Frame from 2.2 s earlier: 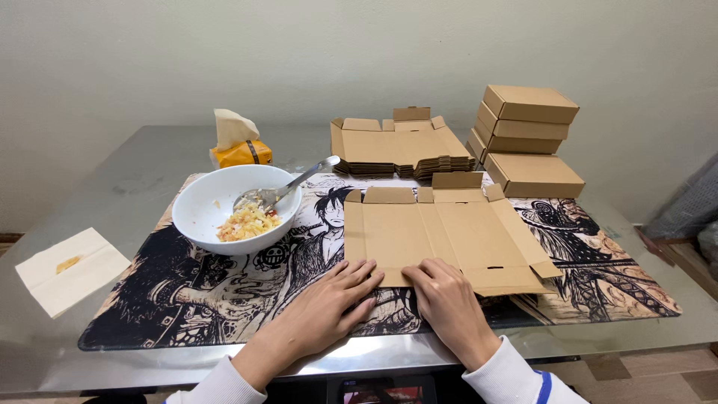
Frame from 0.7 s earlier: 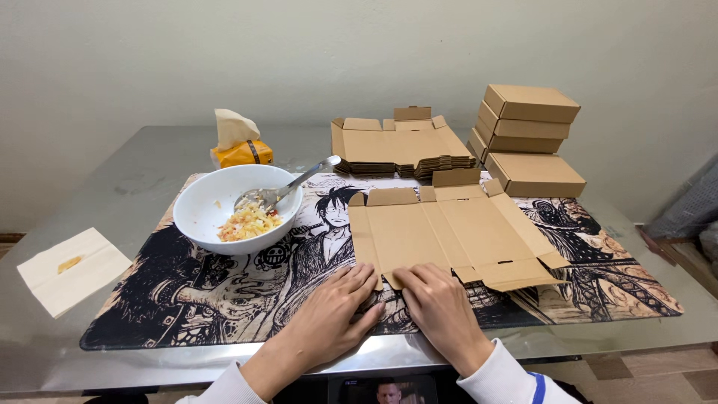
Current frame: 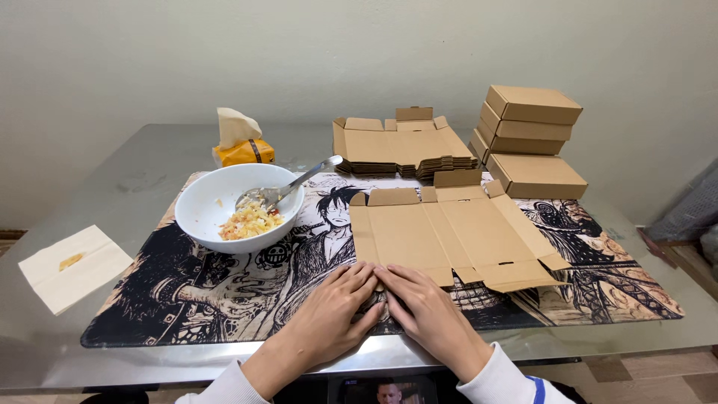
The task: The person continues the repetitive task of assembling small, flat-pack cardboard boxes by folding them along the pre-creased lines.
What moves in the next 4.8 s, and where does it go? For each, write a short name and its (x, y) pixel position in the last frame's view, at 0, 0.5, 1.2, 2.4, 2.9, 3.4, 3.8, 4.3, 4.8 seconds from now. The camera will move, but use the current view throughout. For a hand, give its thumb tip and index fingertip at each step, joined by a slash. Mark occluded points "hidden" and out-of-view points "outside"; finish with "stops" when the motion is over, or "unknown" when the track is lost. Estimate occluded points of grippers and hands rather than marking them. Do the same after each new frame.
flat brown cardboard box blank: (448, 236) (461, 258) (429, 247) (431, 251) (429, 255) (428, 266) (420, 260) stops
left hand: (382, 307)/(381, 270) (374, 308)/(371, 282) (364, 302)/(363, 269) (361, 234)/(357, 222) (351, 244)/(355, 218) (349, 246)/(349, 229) (361, 228)/(350, 208) stops
right hand: (386, 298)/(376, 269) (373, 307)/(353, 281) (344, 241)/(344, 216) (366, 239)/(356, 214) (353, 241)/(355, 217) (376, 264)/(368, 227) (373, 245)/(363, 223) (384, 234)/(374, 219) (386, 234)/(374, 222)

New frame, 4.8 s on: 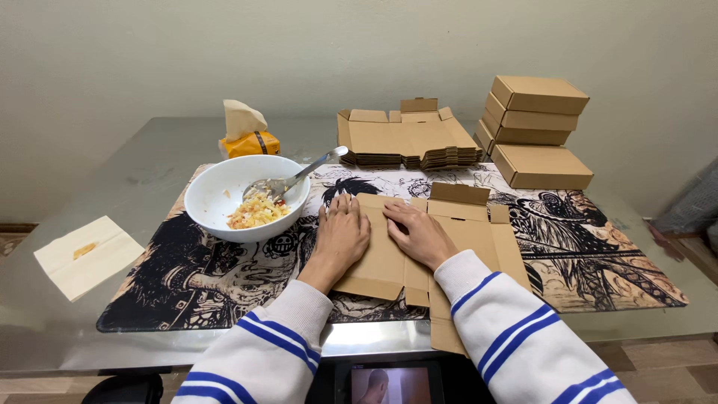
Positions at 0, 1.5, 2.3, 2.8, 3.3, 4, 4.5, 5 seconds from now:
left hand: (366, 215)/(355, 198) (383, 222)/(381, 205) (408, 217)/(389, 205) (411, 222)/(403, 202) (411, 223)/(411, 206) stops
right hand: (390, 224)/(379, 212) (408, 221)/(401, 213) (427, 218)/(416, 212) (431, 217)/(423, 213) (418, 215)/(421, 201) (438, 212)/(434, 198) (445, 211)/(446, 198) (448, 208)/(451, 199)

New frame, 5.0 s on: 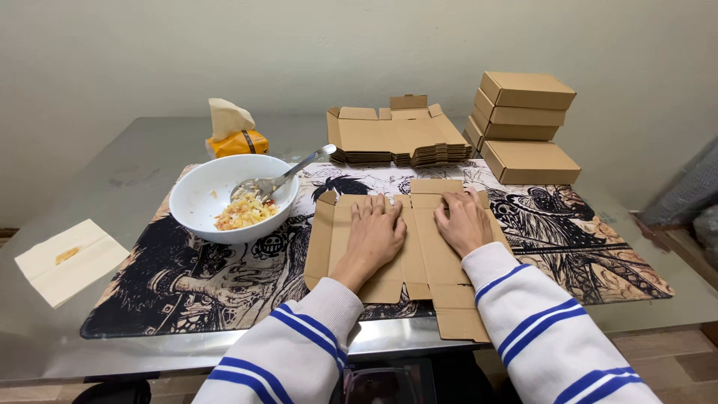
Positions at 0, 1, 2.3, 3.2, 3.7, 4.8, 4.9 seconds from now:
right hand: (439, 205)/(442, 196) (446, 205)/(450, 201) (430, 206)/(426, 205) (469, 223)/(460, 210) (462, 221)/(453, 210) (466, 217)/(459, 210) (471, 215)/(464, 209)

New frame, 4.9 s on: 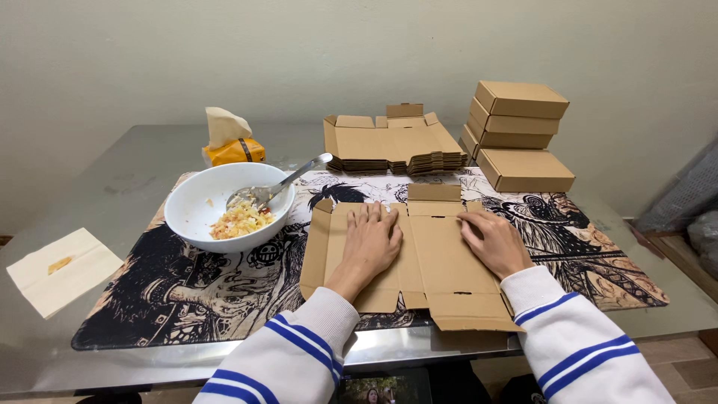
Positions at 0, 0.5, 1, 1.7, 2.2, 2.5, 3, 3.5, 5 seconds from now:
left hand: (397, 228)/(397, 211) (398, 227)/(397, 211) (398, 227)/(398, 211) (398, 227)/(397, 211) (411, 238)/(416, 221) (419, 244)/(419, 226) (414, 239)/(415, 222) stops

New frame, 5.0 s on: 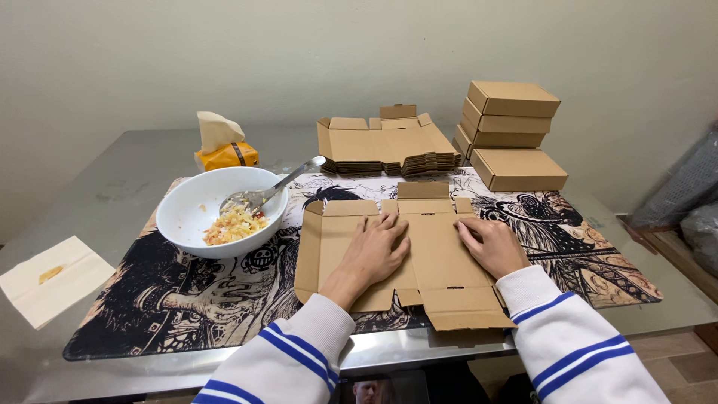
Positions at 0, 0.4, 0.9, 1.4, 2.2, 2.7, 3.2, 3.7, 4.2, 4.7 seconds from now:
left hand: (408, 240)/(409, 223) (407, 240)/(409, 224) (407, 240)/(408, 223) (408, 240)/(409, 223) (407, 240)/(409, 223) (418, 254)/(410, 231) (427, 266)/(418, 248) (459, 301)/(429, 244) (458, 299)/(459, 286) (467, 327)/(464, 276)
right hand: (462, 225)/(456, 225) (463, 235)/(453, 226) (470, 236)/(453, 219) (473, 245)/(454, 225) (479, 257)/(463, 231) (477, 256)/(466, 228) (487, 275)/(478, 229) (461, 280)/(466, 234) (488, 277)/(480, 239) (490, 309)/(480, 244)

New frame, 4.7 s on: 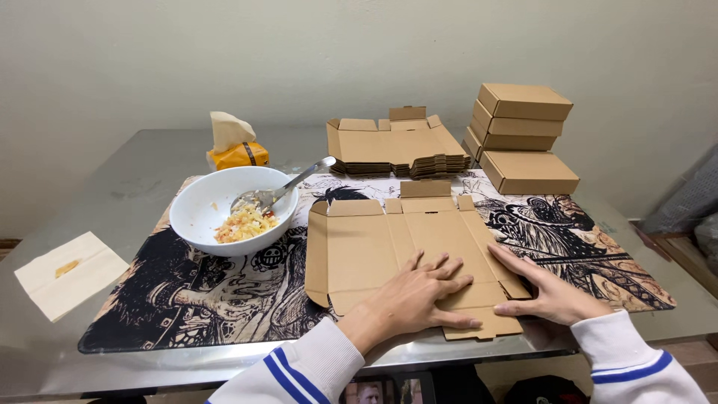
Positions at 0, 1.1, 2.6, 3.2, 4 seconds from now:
left hand: (475, 329)/(472, 277) (438, 330)/(441, 273) (352, 295)/(356, 259) (351, 295)/(356, 259) (341, 289)/(350, 254)
right hand: (497, 312)/(489, 246) (477, 307)/(487, 251) (428, 288)/(450, 254) (433, 284)/(447, 255) (435, 284)/(447, 255)

